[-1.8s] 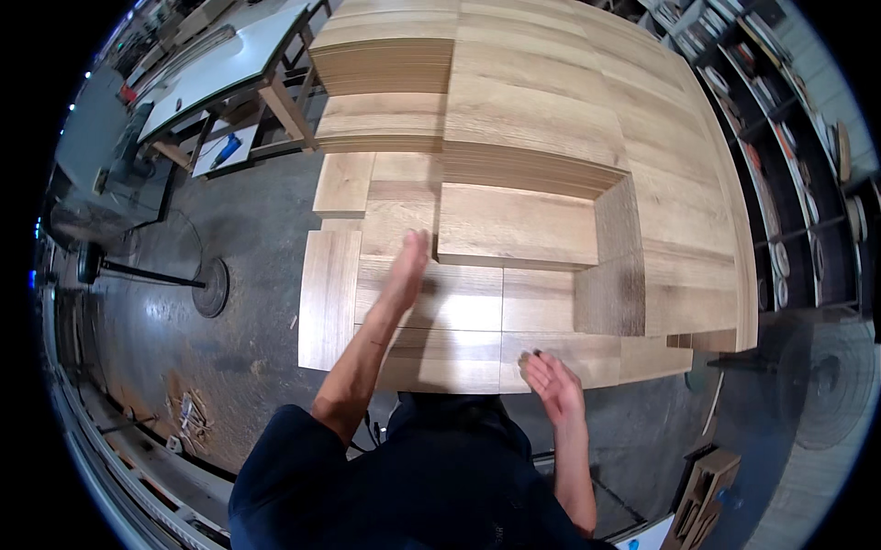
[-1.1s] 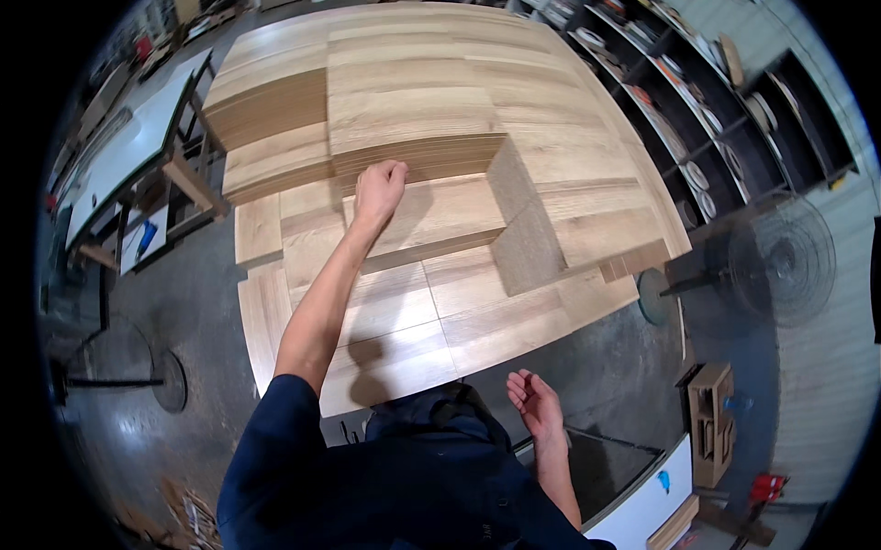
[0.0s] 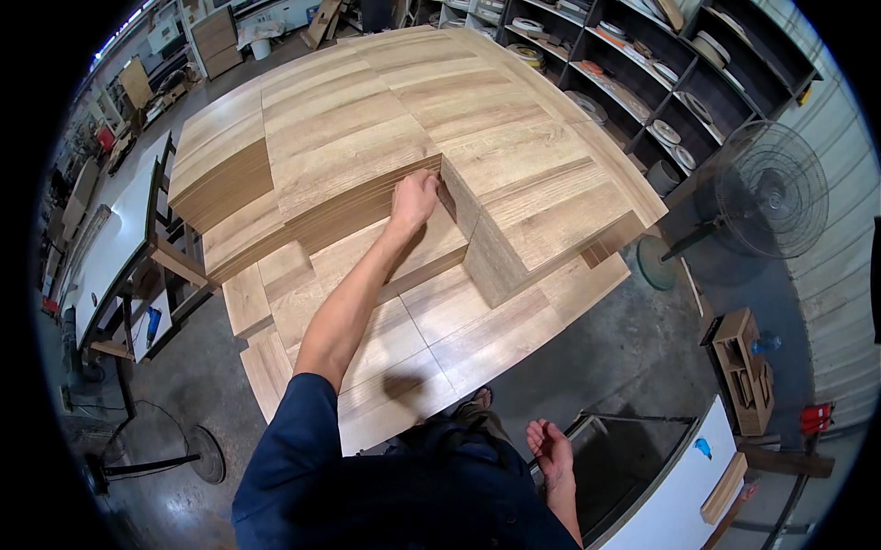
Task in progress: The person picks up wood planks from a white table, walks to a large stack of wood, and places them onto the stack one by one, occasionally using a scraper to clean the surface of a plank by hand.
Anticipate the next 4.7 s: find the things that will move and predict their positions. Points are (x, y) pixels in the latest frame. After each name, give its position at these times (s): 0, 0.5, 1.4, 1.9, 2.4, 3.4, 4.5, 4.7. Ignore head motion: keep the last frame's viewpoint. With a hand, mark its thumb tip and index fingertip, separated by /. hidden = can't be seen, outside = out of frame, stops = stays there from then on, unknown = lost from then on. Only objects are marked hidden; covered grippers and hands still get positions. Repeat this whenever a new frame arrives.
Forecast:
left hand: (430, 178)/(434, 178) (431, 179)/(433, 178) (585, 305)/(587, 294) (584, 268)/(574, 248) (576, 373)/(574, 372) outside outside outside
right hand: (552, 424)/(542, 423) (563, 416)/(553, 414) (574, 410)/(563, 407) (575, 427)/(566, 423) (568, 520)/(564, 513) outside outside outside

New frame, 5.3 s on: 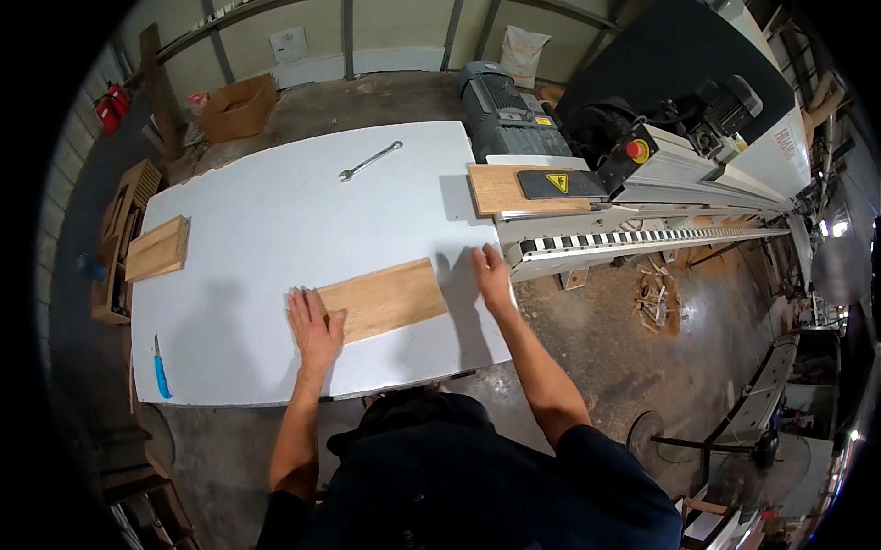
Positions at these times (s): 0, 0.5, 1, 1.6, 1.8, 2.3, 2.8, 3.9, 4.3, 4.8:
light wood plank: (379, 300) (301, 305) (301, 305) (301, 305) (301, 305) (301, 305) hidden hidden hidden hidden
light wood plank: (523, 190) (464, 211) (362, 303) (371, 298) (370, 298) (368, 302) (362, 307) (318, 316) stops
light wood plank: hidden hidden hidden hidden hidden hidden (606, 206) (531, 191) (441, 250) (379, 299)
left hand: (341, 313)/(312, 290) (400, 320)/(385, 298) (349, 321)/(346, 308) (383, 324)/(353, 291) (362, 338)/(323, 304) (354, 355)/(326, 320) (334, 347)/(316, 321) (402, 306)/(386, 283) (398, 280)/(400, 272) (326, 320)/(332, 312)
right hand: (479, 252)/(482, 247) (473, 225)/(465, 235) (417, 304)/(411, 312) (397, 284)/(408, 253) (446, 264)/(459, 245) (420, 277)/(437, 248) (444, 318)/(444, 287) (500, 205)/(488, 208) (413, 304)/(405, 303) (409, 316)/(407, 321)

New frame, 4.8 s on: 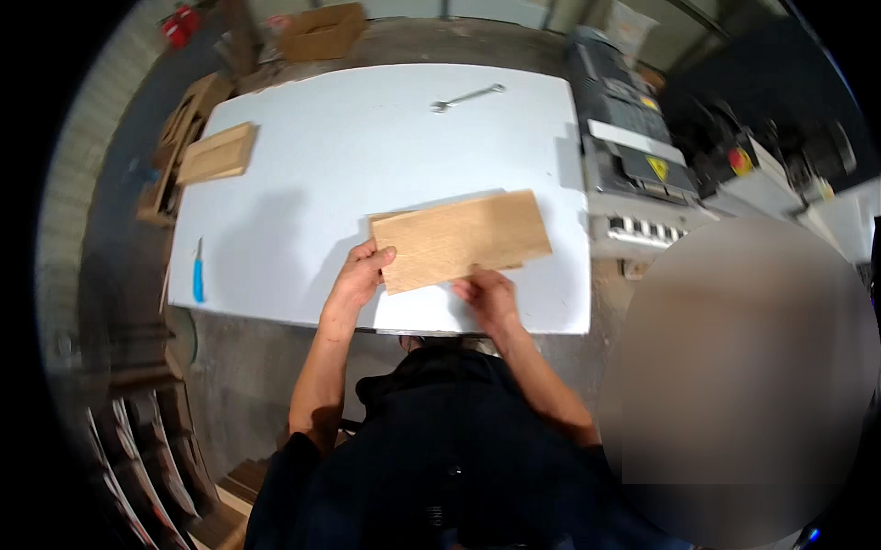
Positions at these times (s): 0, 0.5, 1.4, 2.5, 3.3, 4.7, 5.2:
blue utility knife: (198, 272) (198, 272) (230, 329) (356, 358) (354, 360) (314, 348) (282, 334)
light wood plank: (461, 241) (339, 295) (307, 296) hidden hidden (304, 298) (303, 299)
left hand: (396, 249)/(402, 242) (293, 278)/(298, 270) (249, 323)/(245, 322) (385, 353)/(359, 346) (381, 357)/(360, 346) (334, 344)/(317, 336) (297, 332)/(282, 324)
right hand: (483, 265)/(479, 270) (413, 332)/(404, 317) (366, 340)/(378, 349) unknown

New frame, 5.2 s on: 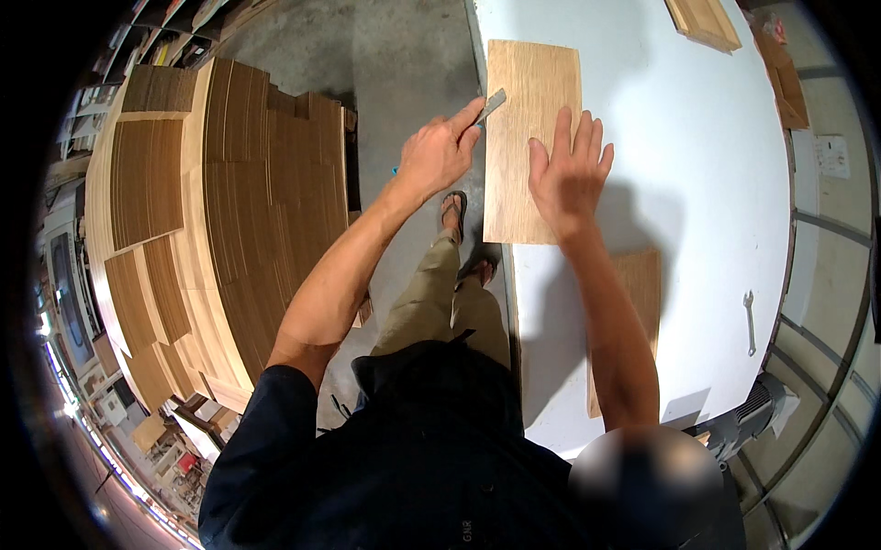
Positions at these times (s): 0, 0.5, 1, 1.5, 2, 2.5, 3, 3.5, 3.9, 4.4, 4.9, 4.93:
blue utility knife: (471, 121) (465, 40) (467, 50) (442, 142) (422, 234) (464, 8) (538, 47) stops
light wood plank: (530, 140) (526, 129) (522, 123) (522, 118) (509, 104) (591, 132) (668, 400) (660, 488) stops
light wood plank: hidden hidden (683, 438) (683, 438) (683, 438) (683, 438) (683, 438) (700, 418) (708, 470) (672, 458) (663, 431) (662, 430)
left hand: (475, 132)/(479, 103) (465, 54)/(466, 33) (476, 65)/(502, 43) (452, 139)/(480, 115) (450, 271)/(488, 274) (498, 13)/(528, 2) (593, 121)/(612, 103) (682, 331)/(683, 313) (669, 294)/(694, 256) (609, 318)/(650, 285) (605, 330)/(645, 298) (607, 332)/(647, 301)
right hand: (536, 146)/(569, 114) (535, 150)/(567, 116) (542, 152)/(570, 118) (546, 151)/(574, 118) (546, 157)/(577, 125) (493, 192)/(570, 143) (581, 350)/(644, 320) (639, 398)/(642, 410) (629, 411)/(642, 411) (588, 392)/(618, 391) (612, 378)/(618, 380) (613, 379)/(616, 379)

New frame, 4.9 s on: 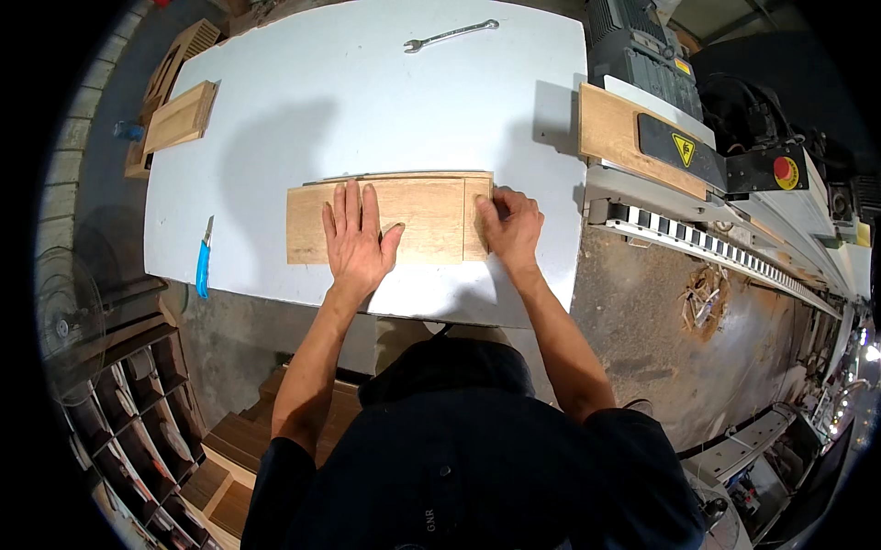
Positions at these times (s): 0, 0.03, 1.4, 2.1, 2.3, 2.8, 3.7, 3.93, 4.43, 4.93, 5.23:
light wood plank: (379, 221) (381, 221) (374, 226) (394, 228) (401, 232) (401, 232) hidden hidden hidden hidden hidden
light wood plank: (624, 135) (624, 135) (624, 135) (476, 125) (475, 125) (409, 174) (376, 220) (363, 244) (372, 241) (381, 239) (341, 332)
right hand: (488, 208)/(501, 198) (494, 205)/(502, 199) (458, 195)/(489, 180) (542, 173)/(566, 165) (534, 162)/(558, 157) (517, 203)/(522, 196) (481, 215)/(501, 172) (473, 232)/(486, 187) (484, 232)/(493, 192) (512, 204)/(512, 192) (434, 226)/(439, 212)

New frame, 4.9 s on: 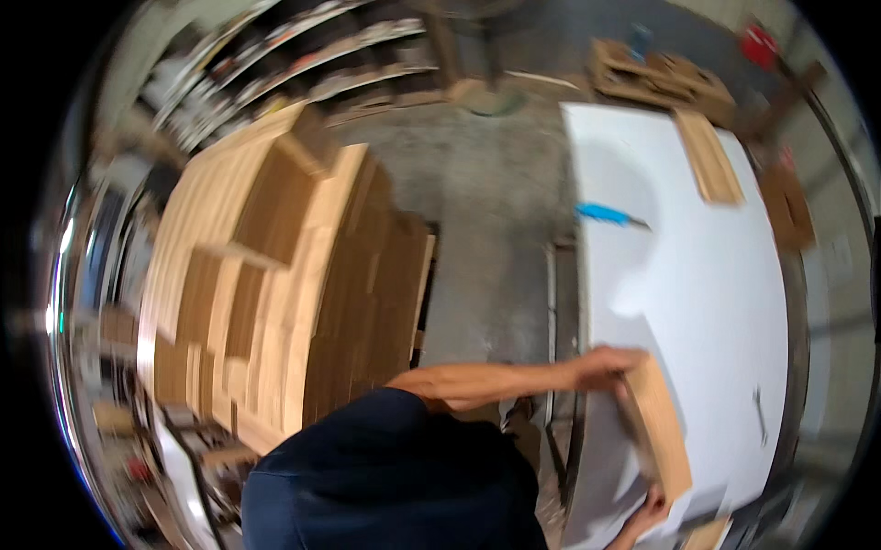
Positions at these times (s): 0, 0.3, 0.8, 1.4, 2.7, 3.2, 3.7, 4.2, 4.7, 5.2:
light wood plank: (657, 426) (596, 409) (321, 390) (232, 346) (226, 304) (226, 304) hidden hidden hidden hidden
light wood plank: (706, 536) (706, 536) (706, 536) (706, 536) (706, 536) (706, 536) (706, 536) (707, 451) (687, 453) (678, 442)
left hand: (626, 395)/(654, 358) (544, 394)/(546, 345) (297, 415)/(296, 401) (218, 380)/(232, 381) (209, 355)/(211, 358) (267, 298)/(265, 293) (357, 318)/(364, 312) (611, 429)/(620, 418) (670, 436)/(698, 411) (666, 438)/(696, 412)
right hand: (655, 489)/(661, 485) (653, 452)/(661, 450) (369, 347)/(370, 335) (236, 295)/(247, 295) (263, 279)/(273, 287) (356, 323)/(354, 328) (561, 403)/(562, 400) (668, 454)/(694, 467) (660, 452)/(685, 468) (657, 469)/(679, 483)

